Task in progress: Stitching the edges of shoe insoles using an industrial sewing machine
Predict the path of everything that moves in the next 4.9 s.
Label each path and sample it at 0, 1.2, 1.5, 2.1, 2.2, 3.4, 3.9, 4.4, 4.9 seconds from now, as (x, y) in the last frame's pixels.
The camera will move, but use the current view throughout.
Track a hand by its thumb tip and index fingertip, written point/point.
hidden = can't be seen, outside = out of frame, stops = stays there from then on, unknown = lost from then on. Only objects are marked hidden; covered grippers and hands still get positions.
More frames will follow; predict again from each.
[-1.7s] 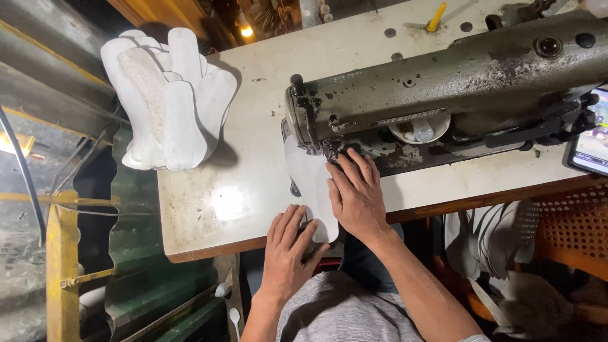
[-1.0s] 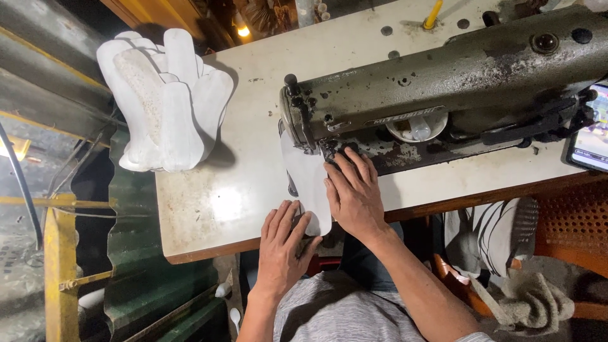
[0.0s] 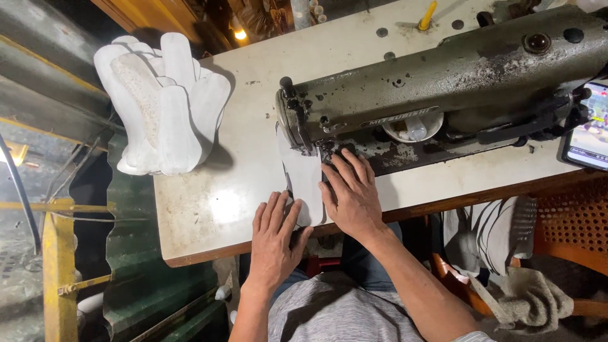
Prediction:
white shoe insole: (302, 173) (302, 164) (301, 160) (299, 157) (300, 157) (294, 149) (294, 143) (293, 141) (295, 126)
left hand: (310, 228)/(301, 201) (313, 212)/(299, 187) (313, 209)/(298, 182) (311, 202)/(296, 174) (312, 201)/(296, 173) (313, 190)/(293, 156) (311, 181)/(294, 151) (310, 175)/(294, 137) (309, 171)/(289, 160)

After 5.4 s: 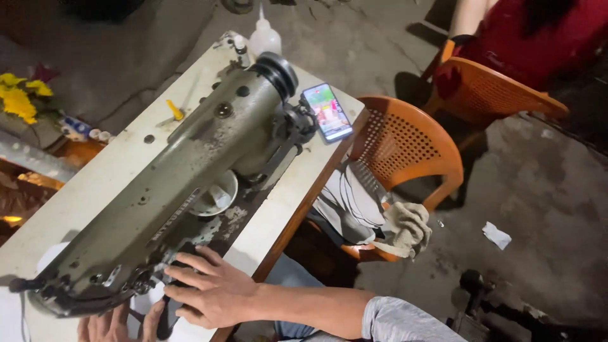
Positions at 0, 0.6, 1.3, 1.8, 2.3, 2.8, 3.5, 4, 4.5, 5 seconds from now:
white shoe insole: (95, 280) (147, 293) (91, 326) outside outside outside (164, 341) (166, 337) (170, 330) (170, 329)
left hand: (158, 302)/(128, 296) (172, 284)/(146, 270) (161, 315)/(132, 311) (168, 319)/(134, 318) (168, 323)/(129, 325) (179, 331)/(141, 340) outside outside outside outside
right hand: (177, 310)/(166, 292) (184, 313)/(169, 292) (177, 314)/(166, 299) (174, 314)/(161, 302) outside outside (332, 108)/(323, 109) (318, 96)/(319, 80) (268, 233)/(263, 233) (183, 312)/(172, 309)

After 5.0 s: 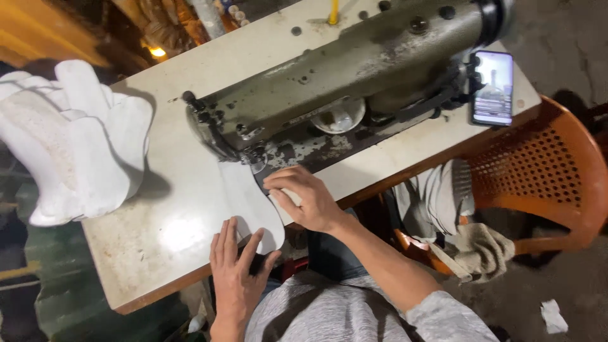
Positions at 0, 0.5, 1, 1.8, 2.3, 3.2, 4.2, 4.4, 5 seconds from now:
white shoe insole: (249, 201) (252, 198) (253, 227) (44, 152) stops
small yellow-tipped oil brush: (342, 117) (342, 117) (342, 117) (342, 117) (342, 119) (345, 113) (271, 160) (264, 159) (354, 113)
left hand: (277, 254)/(261, 231) (279, 247)/(264, 226) (235, 281)/(251, 263) (183, 234)/(162, 222) (188, 229)/(178, 222) (188, 229)/(181, 224) (187, 230)/(184, 225) stops
right hand: (273, 194)/(265, 186) (274, 193)/(270, 186) (273, 195)/(260, 188) (321, 161)/(321, 147) (333, 124)/(351, 120) (350, 120)/(355, 114) (273, 165)/(274, 158) (271, 160)/(274, 157) (355, 119)/(361, 113)

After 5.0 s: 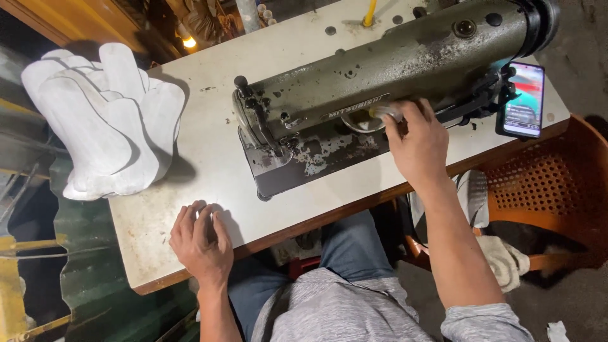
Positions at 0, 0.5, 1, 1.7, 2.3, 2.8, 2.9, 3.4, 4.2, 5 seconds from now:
small yellow-tipped oil brush: (385, 112) (375, 114) (374, 114) (373, 116) (300, 147) (294, 150) (304, 146) (384, 114) (377, 115) (329, 141)
right hand: (386, 118)/(394, 111) (379, 116)/(380, 117) (379, 117)/(382, 116) (377, 118)/(379, 114) (302, 152)/(307, 151) (300, 149)/(303, 149) (310, 146)/(309, 148) (386, 120)/(388, 113) (382, 117)/(385, 117) (331, 147)/(331, 139)

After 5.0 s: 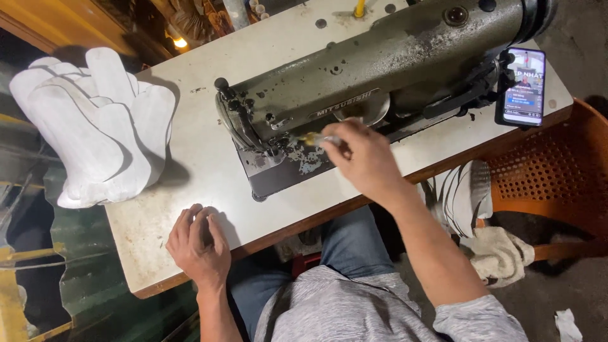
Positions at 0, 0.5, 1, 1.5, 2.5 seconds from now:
small yellow-tipped oil brush: (321, 140) (290, 149) (287, 149) (376, 109) (364, 111)
right hand: (324, 146)/(322, 138) (293, 152)/(298, 154) (292, 149)/(296, 155) (384, 110)/(384, 110) (374, 111)/(377, 113)

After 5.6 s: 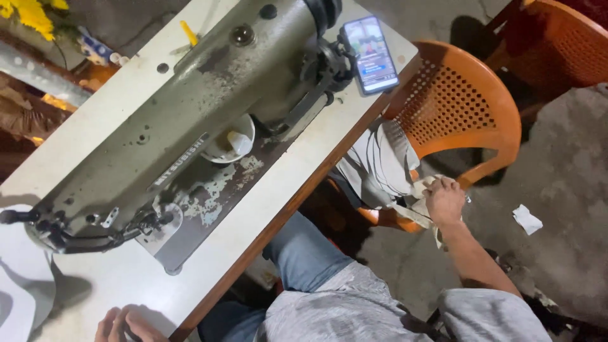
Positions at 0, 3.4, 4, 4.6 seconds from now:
white shoe insole: hidden (390, 156) outside (197, 277)
left hand: (127, 311)/(128, 311) (119, 316)/(128, 310) outside/(224, 316) (182, 291)/(179, 273)
right hand: (427, 191)/(432, 187) (396, 172)/(399, 166) outside (238, 272)/(189, 273)

